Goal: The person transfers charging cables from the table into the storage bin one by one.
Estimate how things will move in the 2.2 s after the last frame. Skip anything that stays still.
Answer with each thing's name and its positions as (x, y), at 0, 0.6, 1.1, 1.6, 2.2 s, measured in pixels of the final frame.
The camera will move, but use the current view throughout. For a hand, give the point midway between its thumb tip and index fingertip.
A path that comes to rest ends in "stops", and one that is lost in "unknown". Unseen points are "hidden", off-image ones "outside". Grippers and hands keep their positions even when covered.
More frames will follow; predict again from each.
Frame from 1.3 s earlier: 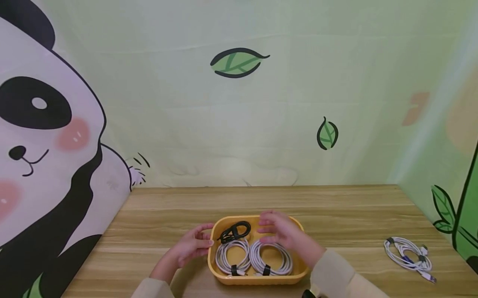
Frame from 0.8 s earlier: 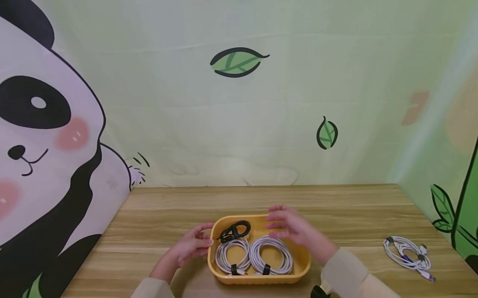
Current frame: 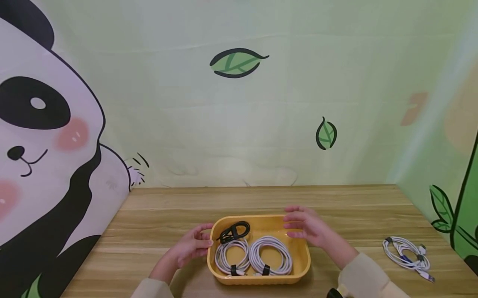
right hand: (280, 208) (290, 205) (298, 206) (307, 208) (322, 211)

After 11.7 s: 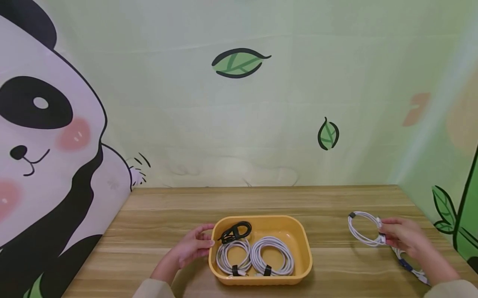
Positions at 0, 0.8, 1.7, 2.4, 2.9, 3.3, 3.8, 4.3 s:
small white coiled cable with gray ties: hidden (354, 225) (330, 225) (311, 227) (299, 228) (291, 230) (282, 231) (276, 232)

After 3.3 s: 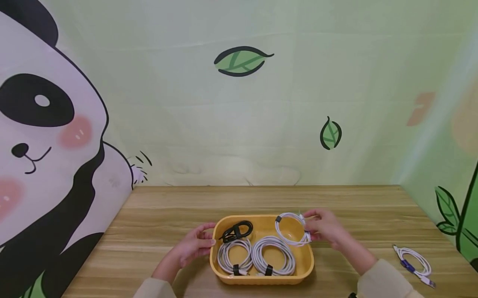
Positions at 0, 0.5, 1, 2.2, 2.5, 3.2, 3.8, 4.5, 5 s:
small white coiled cable with gray ties: (293, 229) (284, 231) (277, 232) (264, 237) stops
right hand: (295, 216) (287, 217) (281, 218) (269, 222) (269, 224) (270, 223) (270, 223) (271, 222) (277, 220)

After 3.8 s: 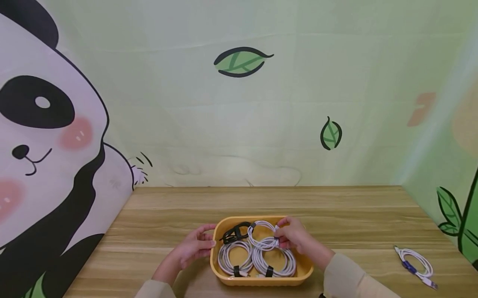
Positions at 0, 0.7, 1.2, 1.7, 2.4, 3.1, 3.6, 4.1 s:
right hand: (270, 224) (271, 223) (277, 221) (286, 216) (306, 216) (325, 218) (334, 220) (342, 221)

